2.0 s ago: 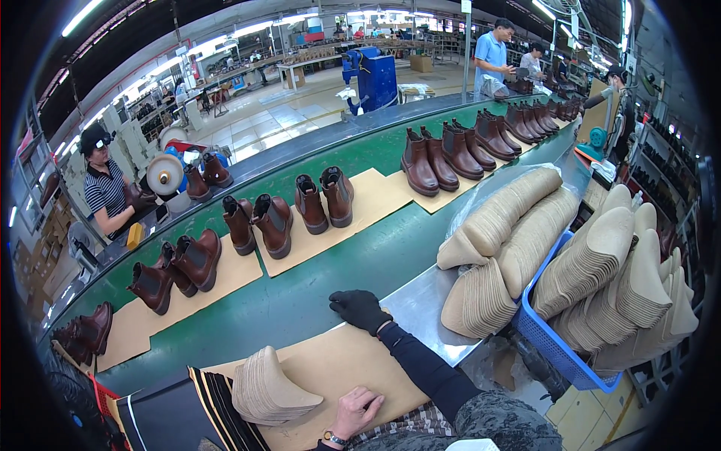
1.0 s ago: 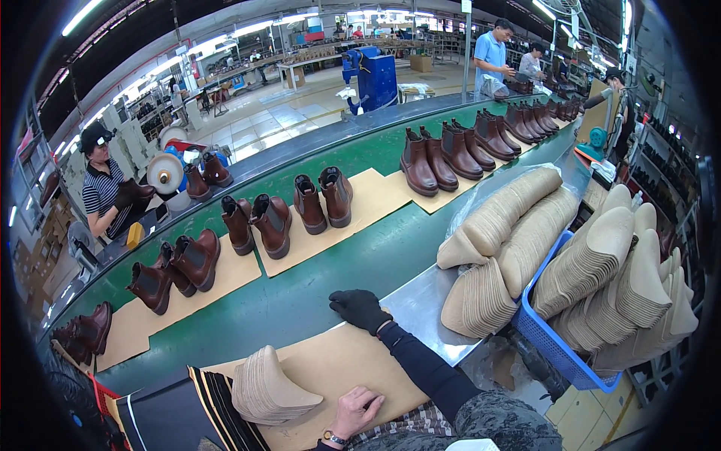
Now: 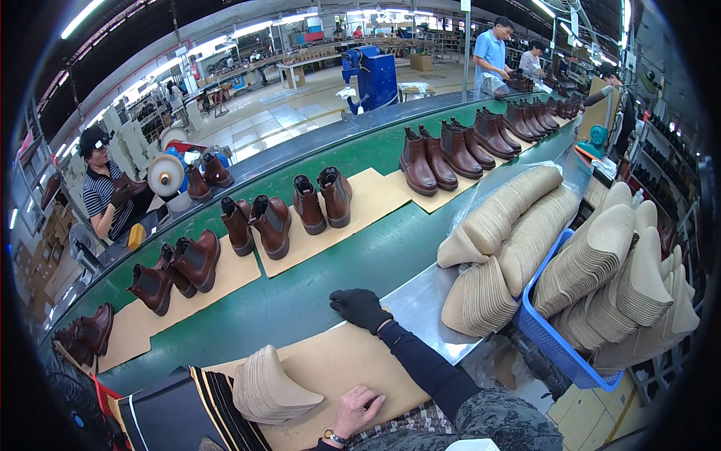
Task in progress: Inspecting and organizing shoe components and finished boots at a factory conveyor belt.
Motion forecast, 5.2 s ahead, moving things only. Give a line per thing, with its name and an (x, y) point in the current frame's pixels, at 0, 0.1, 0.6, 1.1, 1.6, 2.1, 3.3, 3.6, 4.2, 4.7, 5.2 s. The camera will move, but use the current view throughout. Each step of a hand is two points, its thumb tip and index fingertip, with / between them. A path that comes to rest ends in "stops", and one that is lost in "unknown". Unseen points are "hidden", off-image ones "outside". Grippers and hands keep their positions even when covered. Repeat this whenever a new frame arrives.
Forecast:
brown leather ankle boot: (417, 165) (417, 165) (417, 165) (417, 165) (417, 165) (417, 165) (417, 165) (417, 165) (416, 167) (328, 259) (327, 345)
brown leather ankle boot: (438, 161) (438, 161) (438, 161) (438, 161) (438, 161) (438, 161) (438, 161) (438, 161) (450, 173) (383, 276) (390, 324)

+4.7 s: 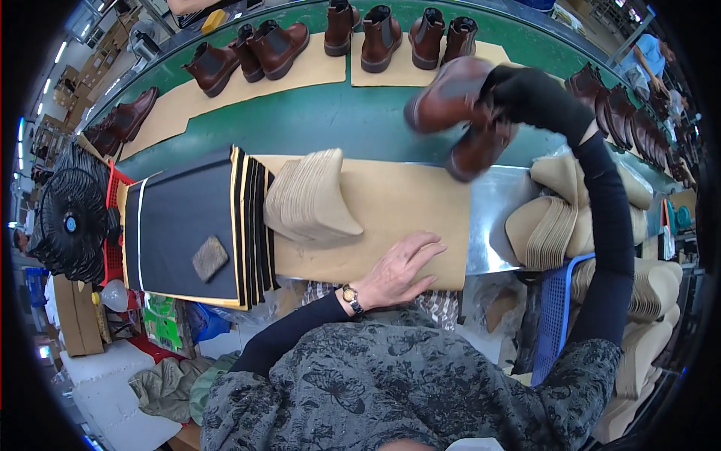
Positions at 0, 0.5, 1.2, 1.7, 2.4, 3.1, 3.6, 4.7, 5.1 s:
brown leather ankle boot: (451, 96) (407, 181) (410, 190) (409, 190) (411, 188) (408, 187) (415, 195) (421, 202) (421, 202)
brown leather ankle boot: (482, 147) (462, 199) (462, 196) (461, 196) (464, 197) (461, 195) (476, 194) stops
left hand: (430, 279)/(438, 245) (410, 179)/(392, 141) (429, 163)/(423, 162) (431, 152)/(415, 166) (432, 153)/(417, 171) (429, 153)/(415, 170) (439, 171)/(438, 167) (301, 214)/(302, 203) (274, 210)/(279, 203)
right hand: (503, 112)/(493, 104) (486, 193)/(484, 183) (486, 182)/(485, 178) (479, 172)/(474, 178) (478, 171)/(472, 175) (471, 175)/(466, 169) (505, 186)/(502, 180) (331, 231)/(345, 172) (315, 246)/(312, 202)

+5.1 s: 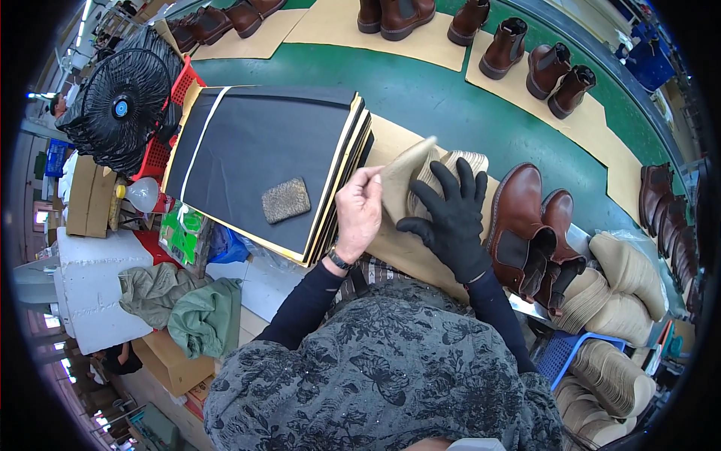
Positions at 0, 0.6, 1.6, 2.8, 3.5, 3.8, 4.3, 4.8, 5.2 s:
beige cardboard shoe insert: (402, 176) (234, 123) (259, 148) (245, 116) (238, 101) (326, 36) (487, 141) (509, 202) (479, 111)
black wrapping paper sheet: (261, 161) (261, 161) (230, 146) (238, 171) (236, 168) (279, 122) (487, 163) (509, 217) (510, 155)
left hand: (377, 176)/(383, 170) (222, 166)/(199, 143) (267, 212)/(262, 178) (248, 142)/(239, 142) (251, 141)/(243, 136) (307, 65)/(298, 68) (486, 176)/(495, 108) (535, 238)/(547, 89) (491, 94)/(466, 35)
right hand: (401, 226)/(419, 184) (406, 204)/(451, 165) (308, 206)/(287, 184) (280, 218)/(264, 192) (263, 171)/(251, 138) (302, 234)/(325, 124) (473, 182)/(480, 163) (486, 244)/(497, 193) (461, 291)/(494, 262)

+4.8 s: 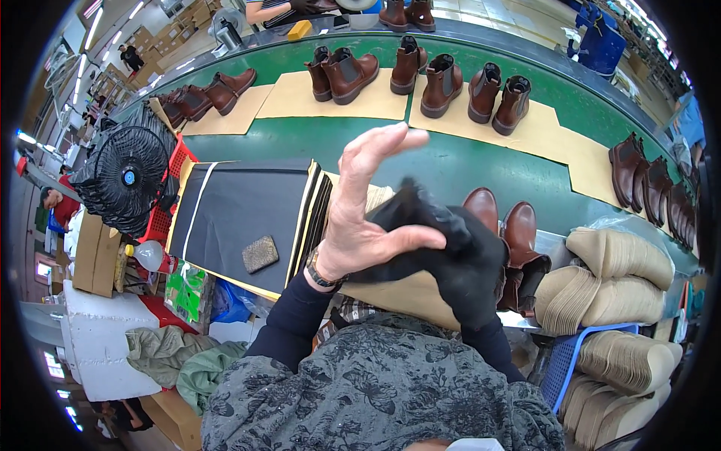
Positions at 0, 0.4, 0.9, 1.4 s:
beige cardboard shoe insert: (422, 220) (375, 156) (373, 156) (369, 166)
black wrapping paper sheet: (417, 231) (387, 181) (390, 167) (395, 192)
left hand: (442, 242)/(399, 124) (367, 142)/(363, 99) (328, 125)/(358, 94) (297, 136)/(351, 114)
right hand: (408, 258)/(413, 216) (386, 297)/(388, 262) (423, 219)/(407, 200) (395, 247)/(401, 215)

